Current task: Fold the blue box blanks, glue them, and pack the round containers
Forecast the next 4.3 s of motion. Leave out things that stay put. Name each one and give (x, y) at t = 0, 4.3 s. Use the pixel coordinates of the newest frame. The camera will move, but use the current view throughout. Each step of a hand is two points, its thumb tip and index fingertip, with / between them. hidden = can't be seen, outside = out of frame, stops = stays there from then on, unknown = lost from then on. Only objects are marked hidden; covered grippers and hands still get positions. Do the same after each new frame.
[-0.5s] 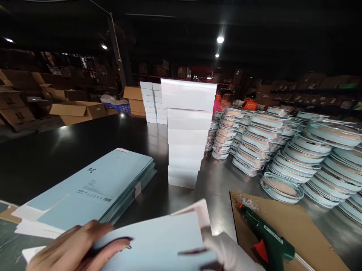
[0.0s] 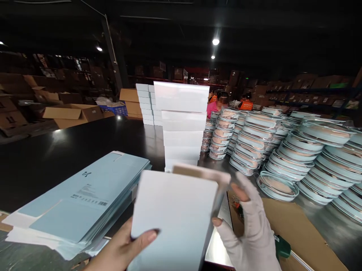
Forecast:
light blue carton: (175, 220) (183, 269)
green hot glue gun: (278, 244) (263, 235)
left hand: (156, 231)/(162, 222) outside/(167, 261)
right hand: (216, 217)/(230, 185) (269, 233)/(258, 241)

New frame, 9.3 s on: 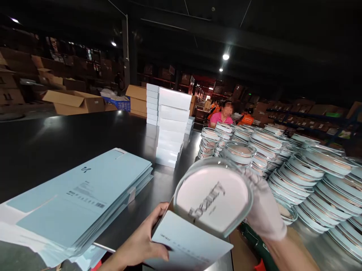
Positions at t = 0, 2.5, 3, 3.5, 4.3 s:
light blue carton: (187, 242) (193, 220) (185, 229) (184, 235) (179, 225)
left hand: (169, 262)/(176, 211) (185, 235)/(188, 214) (164, 250)/(175, 219) (169, 251)/(174, 220) (152, 208)/(154, 201)

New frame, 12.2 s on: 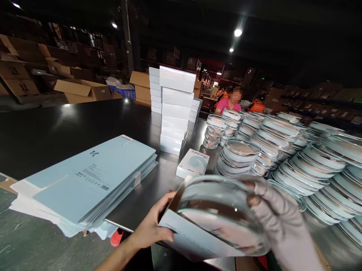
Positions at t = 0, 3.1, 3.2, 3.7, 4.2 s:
light blue carton: (198, 233) (198, 219) (199, 226) (195, 223) (201, 200)
left hand: (171, 240)/(183, 193) (179, 241)/(189, 213) (181, 239)/(188, 210) (182, 235)/(191, 232) (159, 197)/(158, 181)
right hand: (253, 194)/(247, 188) (258, 241)/(262, 218) (227, 252)/(239, 203) (215, 245)/(205, 233) (205, 210)/(212, 200)

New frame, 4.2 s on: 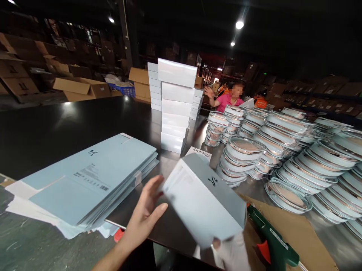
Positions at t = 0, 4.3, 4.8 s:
light blue carton: (205, 199) (198, 156) (198, 156)
light blue carton: (88, 173) (189, 244) (194, 248)
left hand: (161, 198)/(159, 181) outside/(191, 239) outside/(189, 243)

